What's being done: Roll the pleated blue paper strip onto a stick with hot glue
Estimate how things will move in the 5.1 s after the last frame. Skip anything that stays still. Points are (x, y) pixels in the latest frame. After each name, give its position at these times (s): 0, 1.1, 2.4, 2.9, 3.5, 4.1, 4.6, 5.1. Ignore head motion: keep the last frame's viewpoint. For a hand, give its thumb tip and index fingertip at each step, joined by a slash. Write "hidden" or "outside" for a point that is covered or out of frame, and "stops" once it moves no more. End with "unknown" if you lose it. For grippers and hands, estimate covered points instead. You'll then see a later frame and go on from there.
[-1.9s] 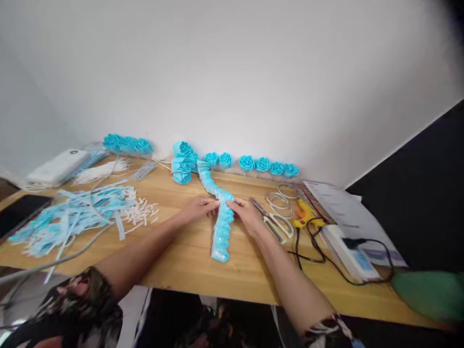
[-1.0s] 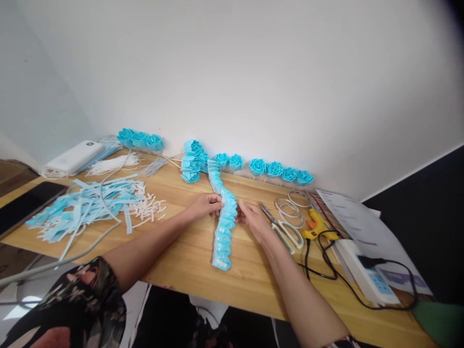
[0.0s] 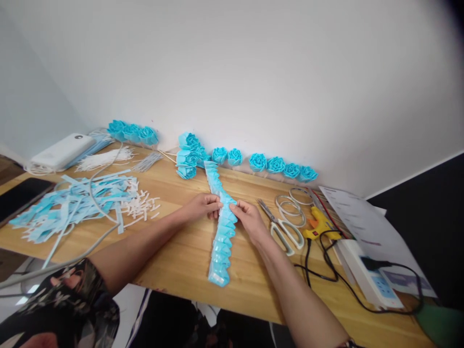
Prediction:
pleated blue paper strip: (226, 218) (226, 225) (223, 232) (221, 232) (220, 239) (218, 240) (217, 247) (217, 251)
left hand: (226, 206)/(218, 212) (226, 204)/(218, 207) (222, 202)/(218, 206) (222, 192)/(218, 202) (224, 200)/(219, 205) (218, 187)/(222, 205) (222, 199)/(220, 198) (222, 202)/(222, 199)
right hand: (230, 204)/(233, 214) (229, 202)/(230, 210) (228, 199)/(227, 207) (227, 199)/(227, 208) (226, 200)/(229, 207) (230, 198)/(229, 206) (225, 199)/(226, 208) (225, 201)/(226, 210)

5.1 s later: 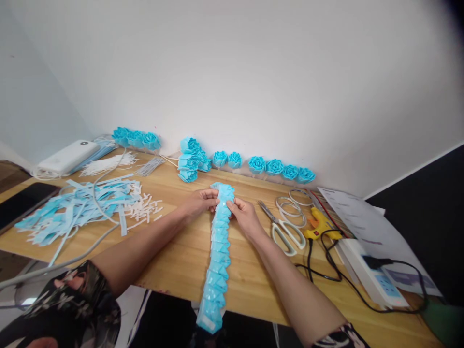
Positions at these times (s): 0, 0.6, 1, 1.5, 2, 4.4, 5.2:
pleated blue paper strip: (220, 251) (220, 254) (220, 255) (216, 263) (218, 264) (218, 257) (220, 253)

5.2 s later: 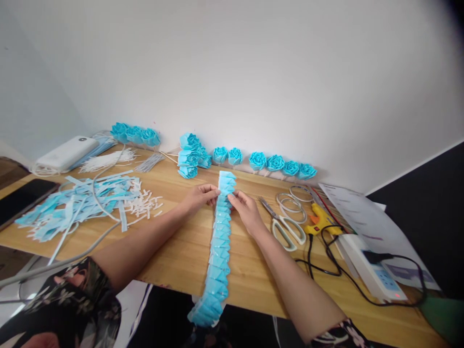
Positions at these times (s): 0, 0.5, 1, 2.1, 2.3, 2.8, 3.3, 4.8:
right hand: (229, 196)/(227, 198) (228, 197)/(233, 207) (234, 193)/(232, 202) (233, 194)/(228, 201) (236, 192)/(230, 194) (233, 193)/(231, 200) (231, 195)/(230, 203) (228, 194)/(227, 200)

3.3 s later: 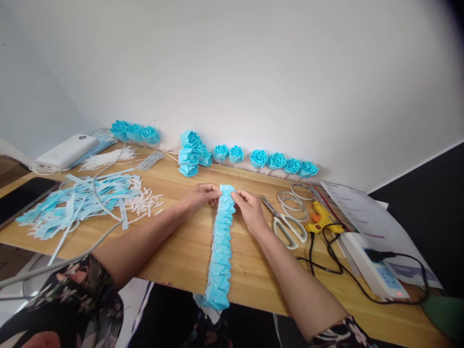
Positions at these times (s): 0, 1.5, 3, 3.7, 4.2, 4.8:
pleated blue paper strip: (221, 251) (221, 250) (222, 230) stops
left hand: (225, 193)/(220, 198) (220, 186)/(219, 192) (211, 178)/(216, 178) (212, 181)/(217, 183) stops
right hand: (232, 193)/(231, 201) (229, 192)/(228, 198) (249, 177)/(244, 175) (315, 236)/(305, 231) (309, 226)/(301, 219) (338, 212)/(330, 210)

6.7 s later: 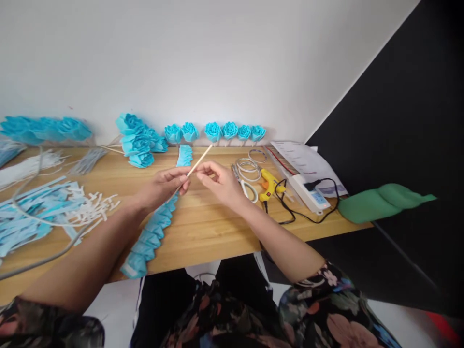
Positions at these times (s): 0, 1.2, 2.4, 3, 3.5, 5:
pleated blue paper strip: (161, 218) (159, 209) (195, 202) (194, 199) (192, 191) (186, 167)
thin wooden stick: (194, 168) (156, 145) (149, 218) stops
left hand: (189, 177)/(196, 172) (166, 158)/(173, 154) (153, 199)/(158, 198) (176, 189)/(184, 187) (174, 177)/(180, 176) (194, 173)/(188, 179)
right hand: (199, 173)/(196, 172) (151, 256)/(147, 260) (236, 222)/(228, 207) (198, 189)/(190, 177) (200, 175)/(191, 165) (204, 164)/(200, 164)

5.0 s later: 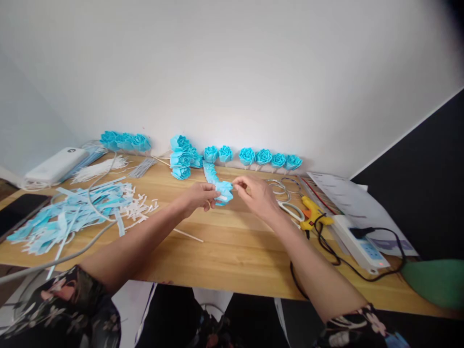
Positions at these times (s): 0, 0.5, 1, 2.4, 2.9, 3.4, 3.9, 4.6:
left hand: (227, 194)/(220, 199) (226, 193)/(219, 201) (220, 184)/(214, 197) (221, 201)/(222, 203) (221, 203)/(222, 205) (221, 187)/(219, 199) (230, 200)/(219, 205) (227, 201)/(219, 205)
right hand: (237, 188)/(233, 187) (229, 199)/(230, 205) (233, 196)/(236, 204) (229, 203)/(230, 209) (228, 204)/(229, 209) (234, 195)/(234, 201) (228, 201)/(229, 205) (227, 203)/(230, 208)

